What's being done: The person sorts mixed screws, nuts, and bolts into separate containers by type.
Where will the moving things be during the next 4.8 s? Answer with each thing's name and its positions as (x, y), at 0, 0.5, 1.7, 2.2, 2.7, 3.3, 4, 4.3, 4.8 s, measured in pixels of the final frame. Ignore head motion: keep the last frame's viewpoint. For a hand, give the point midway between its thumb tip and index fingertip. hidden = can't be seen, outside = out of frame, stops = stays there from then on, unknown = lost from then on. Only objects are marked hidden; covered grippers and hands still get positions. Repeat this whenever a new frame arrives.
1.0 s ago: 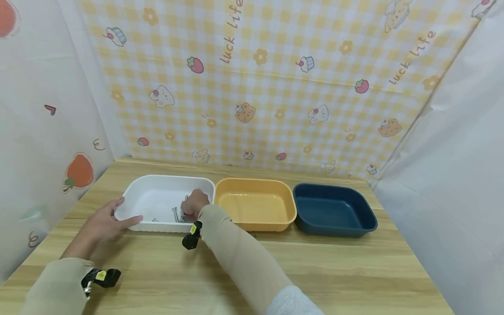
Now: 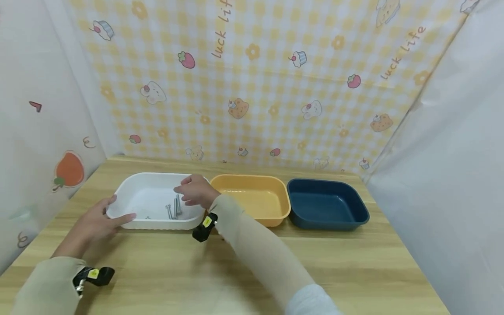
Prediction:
large silver hex nut: hidden (251, 250) (251, 250) (251, 250) (252, 250) (252, 251) (253, 236) (255, 222) (251, 203)
left hand: (116, 205) (116, 204) (207, 207) (222, 222) stops
right hand: (172, 190) (194, 186) (245, 217) (246, 244) (247, 255) (246, 257) (247, 239) (247, 224) (243, 204)

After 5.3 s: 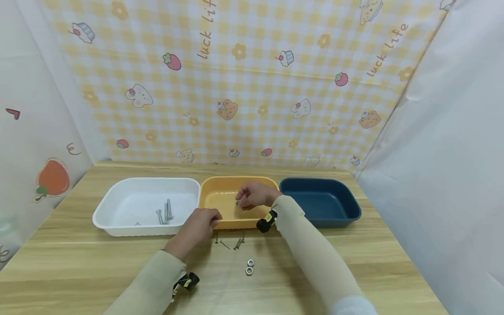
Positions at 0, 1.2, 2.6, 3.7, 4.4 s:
small silver hex nut: (250, 262) (250, 262) (250, 262) (248, 261) (248, 222)
right hand: (234, 204) (240, 203) (246, 238) (245, 268) (242, 227)

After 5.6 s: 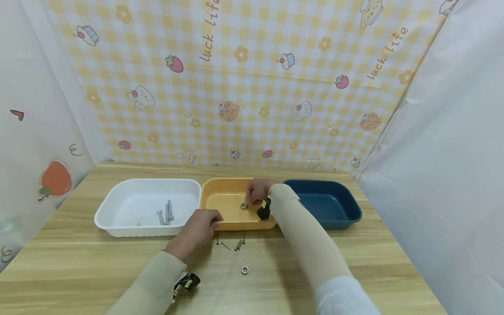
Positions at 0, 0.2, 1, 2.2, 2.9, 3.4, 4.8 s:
medium silver hex nut: (245, 270) (245, 270) (245, 270) (245, 270) (244, 275) (243, 272) (239, 216)
right hand: (246, 203) (249, 204) (251, 205) (229, 238) (238, 284) (241, 279) (236, 217)

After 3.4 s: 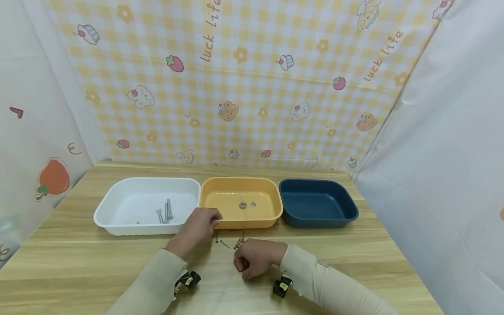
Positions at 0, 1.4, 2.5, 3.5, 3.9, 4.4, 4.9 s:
medium silver hex nut: (243, 270) (240, 214) (246, 211) stops
right hand: (241, 276) (235, 215) (242, 211) (247, 209) (264, 184) (328, 172) (352, 195)

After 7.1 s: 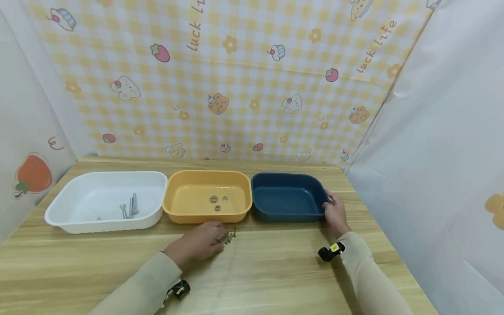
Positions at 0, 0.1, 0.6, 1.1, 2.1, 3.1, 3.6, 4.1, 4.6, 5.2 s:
thin dark screw: (221, 239) (221, 239) (223, 244) (229, 237) (248, 212) (264, 195) (275, 197) (270, 212) (291, 205) (291, 205)
left hand: (223, 243) (222, 244) (218, 249) (226, 240) (245, 214) (265, 194) (277, 195) (274, 207) (277, 186) (249, 216)

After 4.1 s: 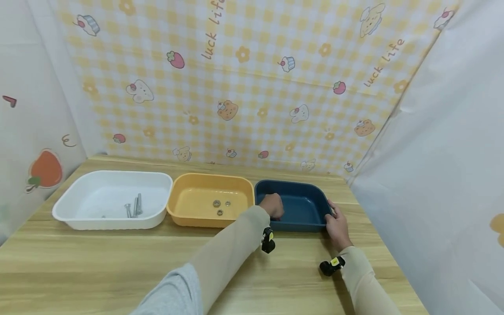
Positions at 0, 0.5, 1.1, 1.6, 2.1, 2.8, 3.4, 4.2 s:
thin dark screw: (280, 216) (303, 211) stops
thin dark screw: (220, 244) (220, 244) (220, 244) (220, 244) (220, 245) (219, 248) (239, 231) (266, 208)
left hand: (277, 214) (281, 193) (253, 221) (220, 248) (212, 257) (212, 254) (241, 235) (265, 209)

